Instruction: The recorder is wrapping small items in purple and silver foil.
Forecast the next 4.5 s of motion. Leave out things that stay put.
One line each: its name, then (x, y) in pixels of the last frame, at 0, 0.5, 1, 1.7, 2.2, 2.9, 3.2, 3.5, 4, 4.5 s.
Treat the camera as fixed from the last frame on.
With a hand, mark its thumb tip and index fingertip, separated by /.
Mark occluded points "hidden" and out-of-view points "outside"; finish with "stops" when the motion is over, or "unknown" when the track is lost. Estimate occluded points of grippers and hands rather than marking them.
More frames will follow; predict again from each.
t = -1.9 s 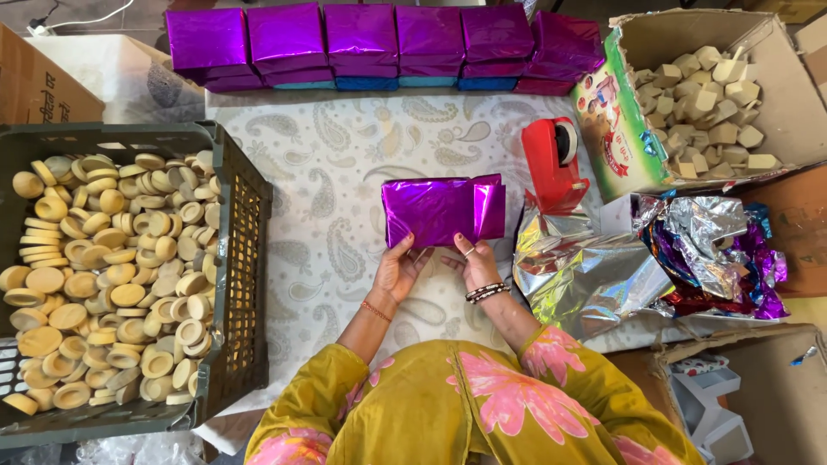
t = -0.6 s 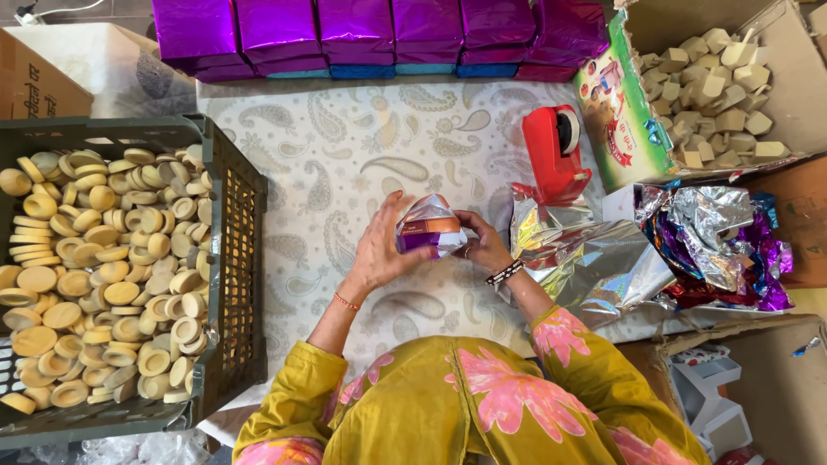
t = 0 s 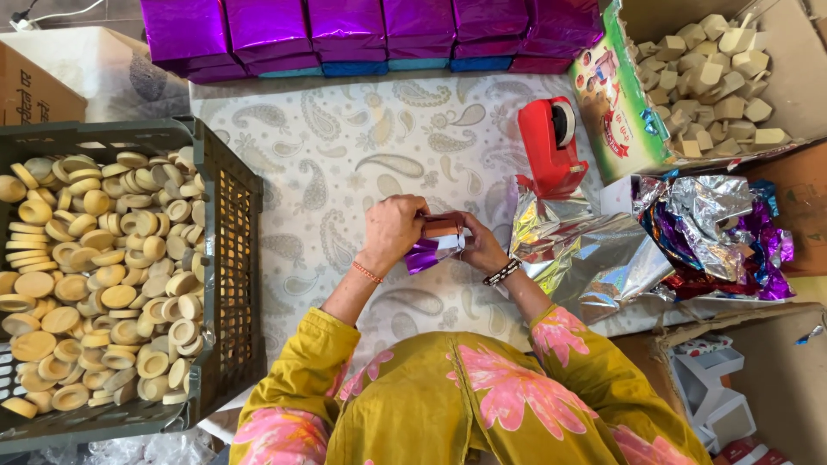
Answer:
left hand: (418, 219)/(424, 215) (410, 266)/(408, 226) (393, 247)/(397, 248) (411, 271)/(392, 215) (409, 254)/(393, 219) (416, 244)/(403, 207) (412, 261)/(424, 234) (419, 265)/(428, 238) (415, 231)/(414, 229) (414, 218)/(410, 215)
right hand: (448, 255)/(445, 215) (451, 254)/(450, 213) (450, 254)/(446, 214) (458, 249)/(458, 219) (460, 249)/(457, 217) (454, 250)/(460, 221) (454, 252)/(458, 223) (454, 251)/(458, 221) (451, 251)/(460, 222) (448, 258)/(458, 237)

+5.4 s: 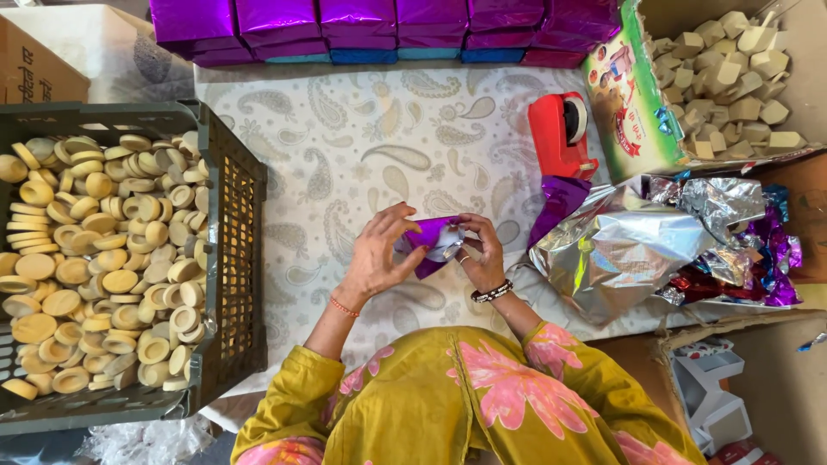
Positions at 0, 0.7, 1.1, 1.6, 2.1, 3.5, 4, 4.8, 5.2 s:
small box wrapped in purple foil: (435, 240) (439, 245) (439, 241) (433, 233) (426, 233) (424, 226) (424, 221) stops
left hand: (421, 252)/(415, 230) (428, 217)/(425, 211) (432, 209)/(429, 202) (444, 250)/(425, 207) (406, 253)/(385, 235) (411, 253)/(407, 235) (412, 245)/(410, 232) (416, 232)/(394, 202) (413, 230)/(407, 222)
right hand: (456, 252)/(461, 226) (457, 253)/(459, 228) (455, 252)/(459, 227) (443, 237)/(456, 217) (441, 239)/(457, 220) (440, 253)/(447, 229) (444, 239)/(445, 229) (437, 225)/(452, 212) (440, 224)/(446, 219)

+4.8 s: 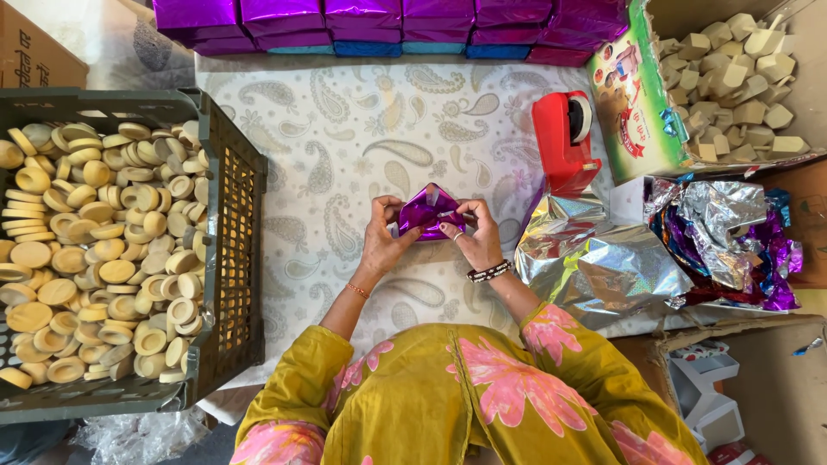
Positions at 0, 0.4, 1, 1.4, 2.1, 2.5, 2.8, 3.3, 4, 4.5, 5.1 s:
left hand: (421, 231)/(399, 200) (419, 229)/(412, 221) (417, 225)/(403, 220) (420, 240)/(415, 212) (421, 239)/(412, 209) (419, 241)/(408, 213) (416, 240)/(412, 230) (414, 234)/(408, 229) (411, 227)/(404, 220) (412, 231)/(408, 225) (411, 228)/(404, 228)
right hand: (443, 225)/(458, 211) (446, 224)/(452, 218) (447, 221)/(459, 215) (445, 232)/(463, 218) (455, 228)/(463, 221) (459, 226)/(461, 220) (453, 231)/(455, 219) stops

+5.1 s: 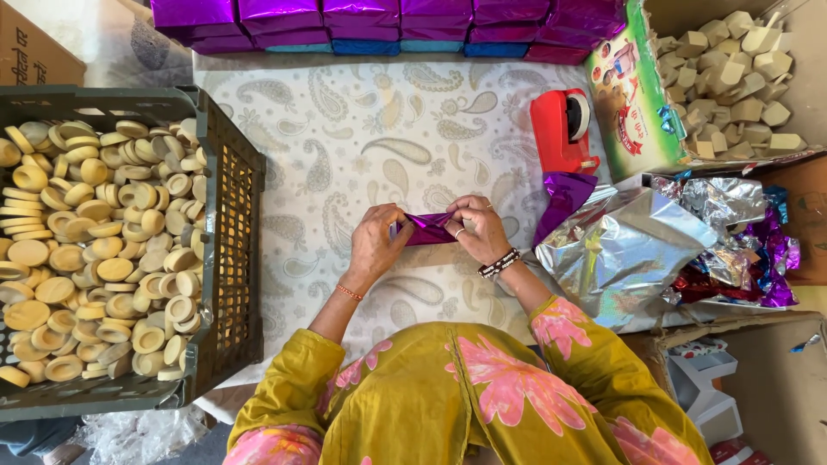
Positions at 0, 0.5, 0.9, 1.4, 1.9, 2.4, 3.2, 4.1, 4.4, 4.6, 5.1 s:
left hand: (410, 226)/(402, 226) (411, 226)/(406, 197) (408, 229)/(416, 218) (408, 227)/(416, 213) (407, 226)/(414, 211) (408, 227)/(419, 218) (413, 234)/(422, 225) (416, 230)/(417, 227) (416, 230)/(416, 225) (416, 230)/(417, 226) (420, 227)/(421, 219)
right hand: (449, 226)/(453, 224) (448, 223)/(456, 210) (452, 222)/(446, 215) (450, 234)/(445, 208) (448, 228)/(442, 213) (448, 225)/(444, 220) (450, 237)/(443, 219) (447, 231)/(445, 222) (439, 233)/(439, 210) (441, 227)/(440, 217) (441, 224)/(443, 220)

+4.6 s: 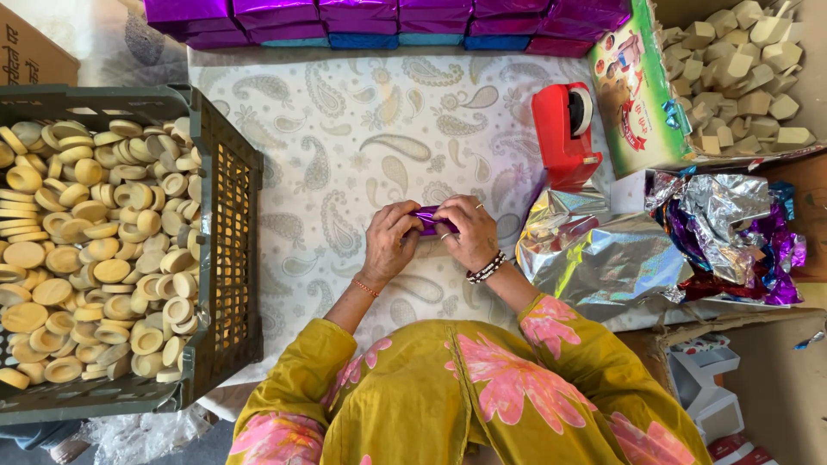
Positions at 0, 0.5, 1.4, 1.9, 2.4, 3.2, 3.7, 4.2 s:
right hand: (440, 225)/(439, 215) (440, 222)/(442, 219) (449, 229)/(441, 223) (461, 223)/(456, 199) (452, 217)/(448, 203) (456, 228)/(454, 218) (453, 241)/(444, 224) (459, 238)/(443, 224)

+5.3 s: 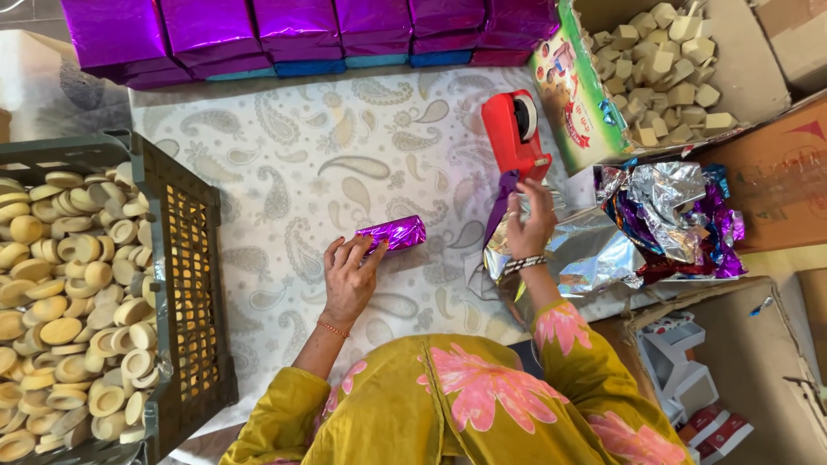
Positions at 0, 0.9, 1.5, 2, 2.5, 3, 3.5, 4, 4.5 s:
right hand: (510, 197)/(518, 187) (540, 150)/(544, 154) (537, 152)/(539, 154) (545, 155)/(543, 149) (544, 169)/(550, 161) (556, 163)/(551, 170) (545, 169)/(545, 172) (547, 174)/(545, 179) (506, 180)/(504, 184)

